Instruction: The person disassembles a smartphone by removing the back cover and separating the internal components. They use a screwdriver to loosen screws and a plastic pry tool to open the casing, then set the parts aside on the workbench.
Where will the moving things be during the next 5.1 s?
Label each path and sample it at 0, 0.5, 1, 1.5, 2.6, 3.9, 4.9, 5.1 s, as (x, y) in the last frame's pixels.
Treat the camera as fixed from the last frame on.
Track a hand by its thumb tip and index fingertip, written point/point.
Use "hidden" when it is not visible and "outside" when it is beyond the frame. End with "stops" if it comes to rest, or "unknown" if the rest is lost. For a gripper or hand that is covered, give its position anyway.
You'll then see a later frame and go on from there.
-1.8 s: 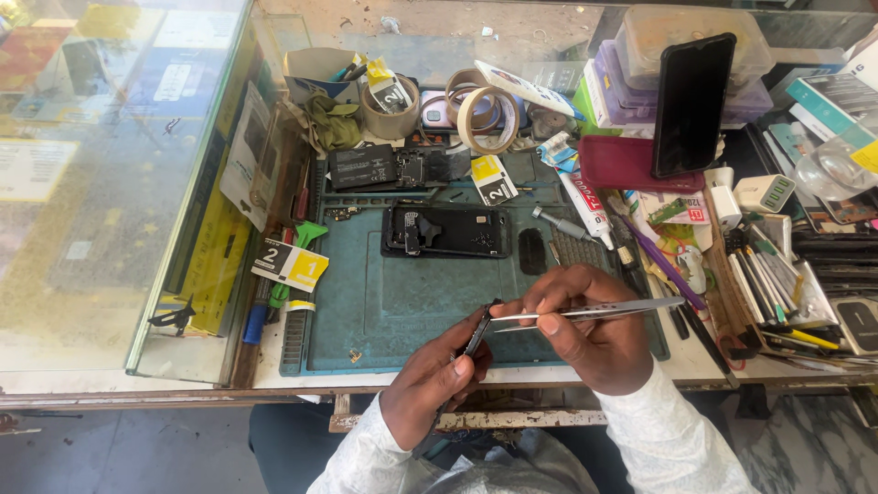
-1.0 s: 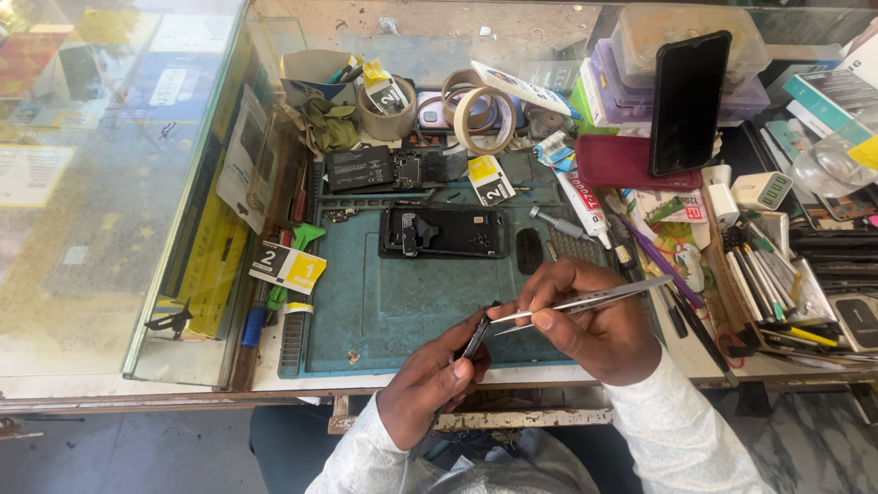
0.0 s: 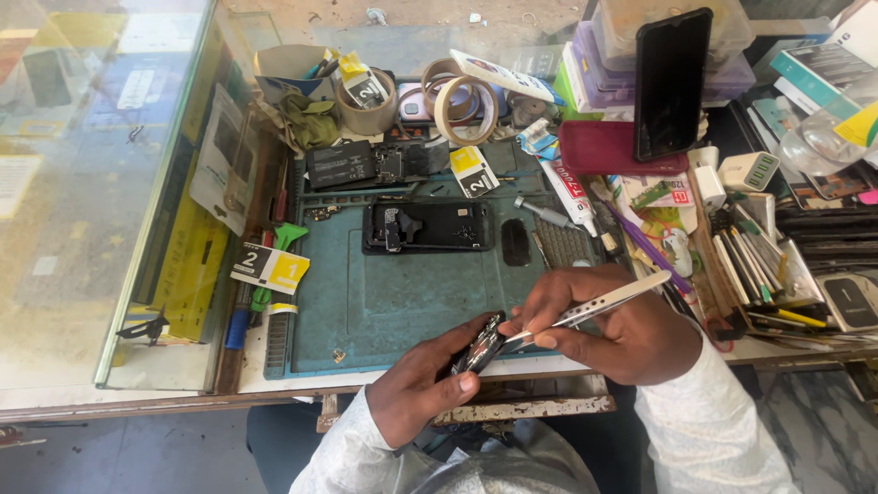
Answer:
metal tweezers: (584, 312) (583, 317) (572, 313) (574, 308) (572, 341) (566, 299) (573, 319) (572, 317)
opened smartphone with exposed circuitry: (476, 354) (483, 361) (485, 364) (479, 363) (453, 356) (465, 380) (474, 385) (474, 382)
left hand: (475, 376)/(481, 320) (485, 388)/(490, 329) (487, 387)/(495, 333) (475, 383)/(491, 332) (450, 353)/(483, 348) (456, 399)/(492, 344) (470, 416)/(505, 350) (470, 413)/(503, 350)
right hand: (542, 344)/(543, 333) (550, 358)/(546, 347) (549, 363)/(541, 353) (546, 355)/(546, 344) (523, 341)/(522, 329) (538, 349)/(535, 343) (540, 369)/(534, 367) (539, 364)/(535, 360)

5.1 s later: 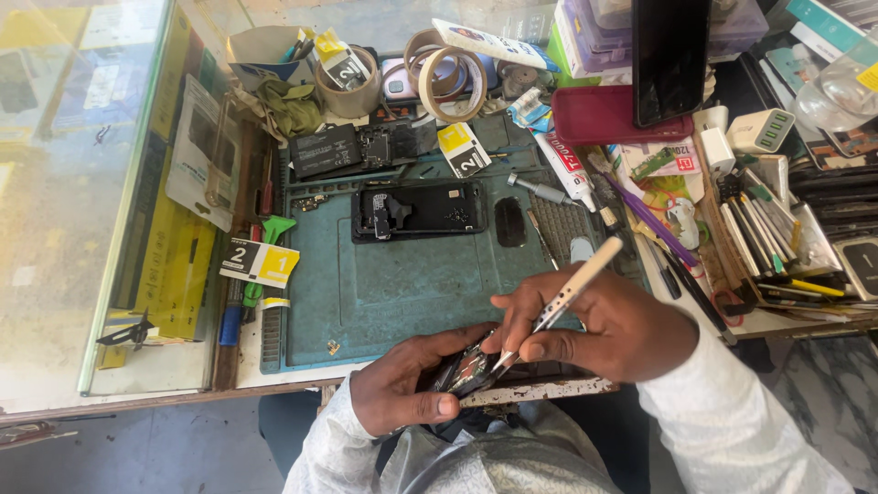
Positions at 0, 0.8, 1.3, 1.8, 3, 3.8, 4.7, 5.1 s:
metal tweezers: (558, 303) (563, 320) (551, 312) (544, 302) (558, 299) (593, 336) (579, 370) (570, 370)
opened smartphone with exposed circuitry: (461, 375) (467, 377) (464, 383) (457, 379) (445, 379) (452, 371) (451, 378) (442, 381)
left hand: (452, 410)/(494, 337) (462, 411)/(501, 343) (459, 403)/(497, 343) (458, 400)/(489, 348) (443, 389)/(486, 352) (442, 417)/(470, 333) (440, 424)/(476, 337) (425, 406)/(474, 336)
right hand: (525, 355)/(521, 350) (530, 376)/(530, 363) (527, 374)/(523, 361) (519, 362)/(514, 351) (527, 338)/(516, 335) (551, 359)/(541, 355) (522, 389)/(521, 376) (506, 376)/(510, 364)

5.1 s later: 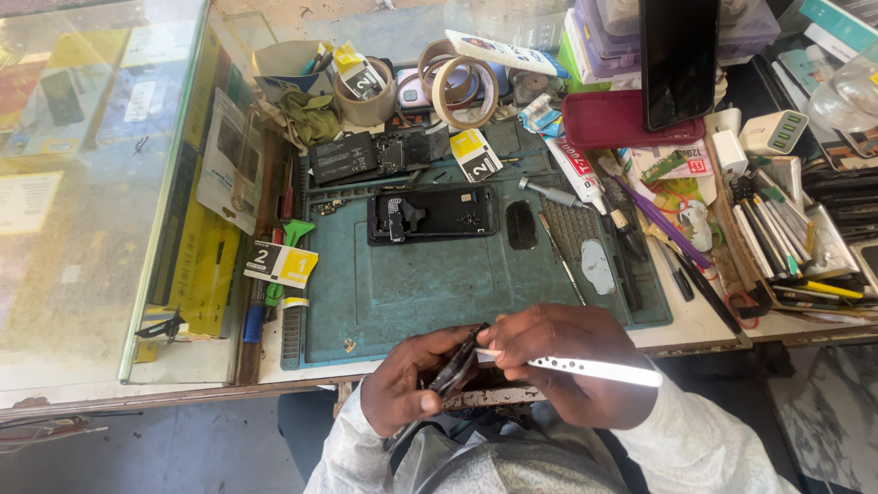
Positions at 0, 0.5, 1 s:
metal tweezers: (568, 365) (573, 337) (551, 376)
left hand: (429, 400)/(479, 335) (416, 402)/(480, 343) (458, 403)/(472, 316)
right hand: (506, 371)/(510, 359) (523, 356)/(517, 349) (492, 389)/(496, 341)

